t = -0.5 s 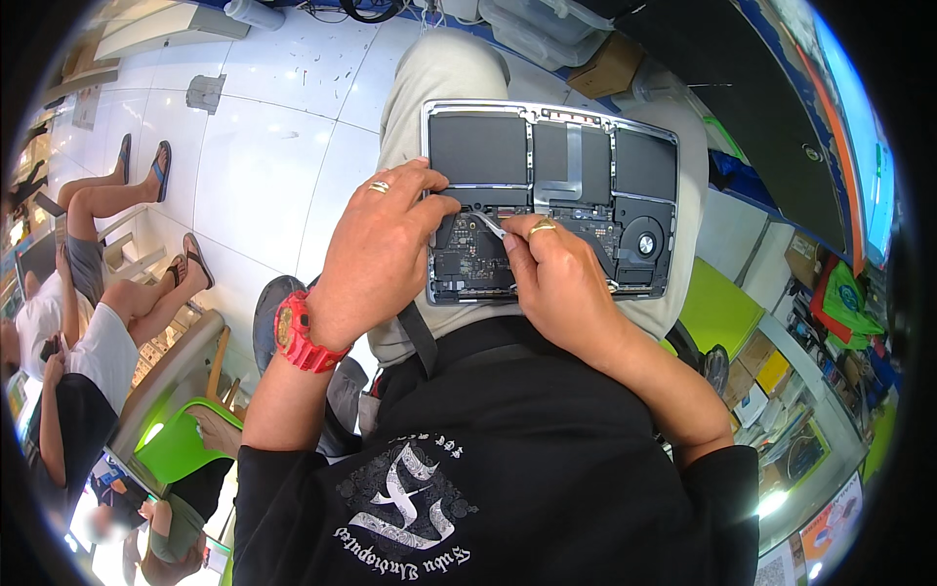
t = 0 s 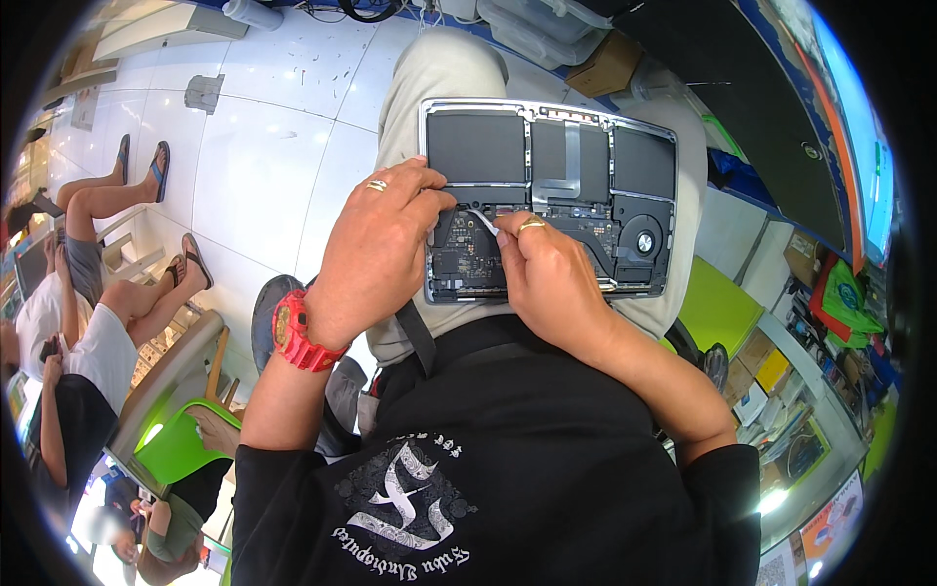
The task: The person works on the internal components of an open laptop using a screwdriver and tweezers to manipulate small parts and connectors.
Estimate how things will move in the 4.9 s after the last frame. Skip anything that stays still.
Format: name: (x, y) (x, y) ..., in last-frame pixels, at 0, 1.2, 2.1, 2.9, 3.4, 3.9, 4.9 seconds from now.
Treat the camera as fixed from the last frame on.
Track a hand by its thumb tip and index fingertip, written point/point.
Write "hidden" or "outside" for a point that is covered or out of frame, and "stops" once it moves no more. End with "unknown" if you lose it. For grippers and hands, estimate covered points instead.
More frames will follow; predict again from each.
curved metal tweezers: (488, 224) (481, 216) (483, 217) (487, 221) (484, 219) (485, 213) (498, 203)
left hand: (417, 220)/(445, 202) (419, 217)/(443, 201) (418, 218)/(440, 202) (431, 223)/(444, 206) (427, 223)/(443, 205) (428, 222)/(445, 206) (453, 210)/(447, 197)
right hand: (505, 237)/(504, 231) (493, 229)/(500, 229) (494, 226)/(504, 226) (498, 228)/(499, 229) (494, 226)/(493, 230) (493, 222)/(491, 229) (510, 213)/(510, 217)

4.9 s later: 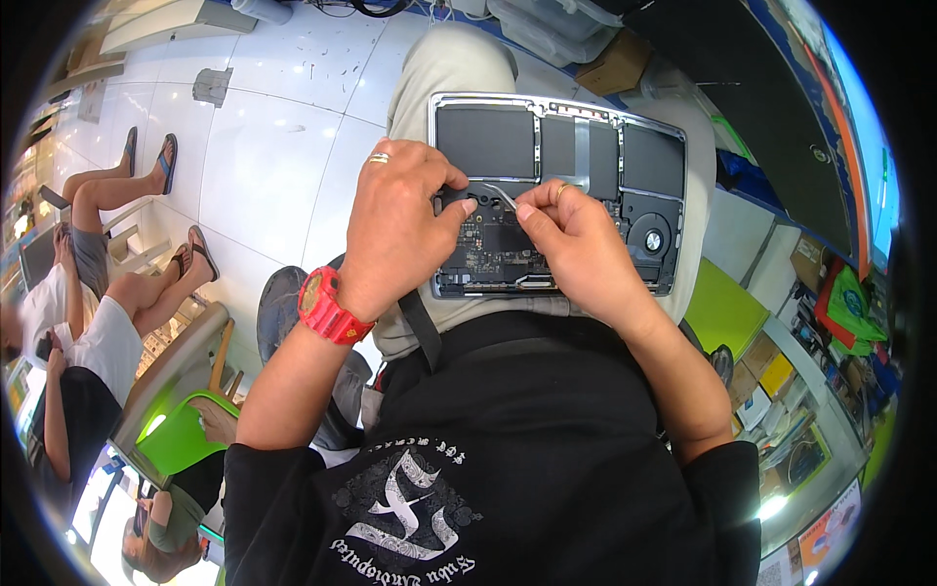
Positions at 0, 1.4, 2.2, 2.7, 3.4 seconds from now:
curved metal tweezers: (507, 198) (499, 207) (500, 212) stops
right hand: (519, 208)/(519, 213) (513, 214)/(513, 215) (513, 224)/(516, 222) (513, 228)/(518, 225) (514, 233)/(513, 224)

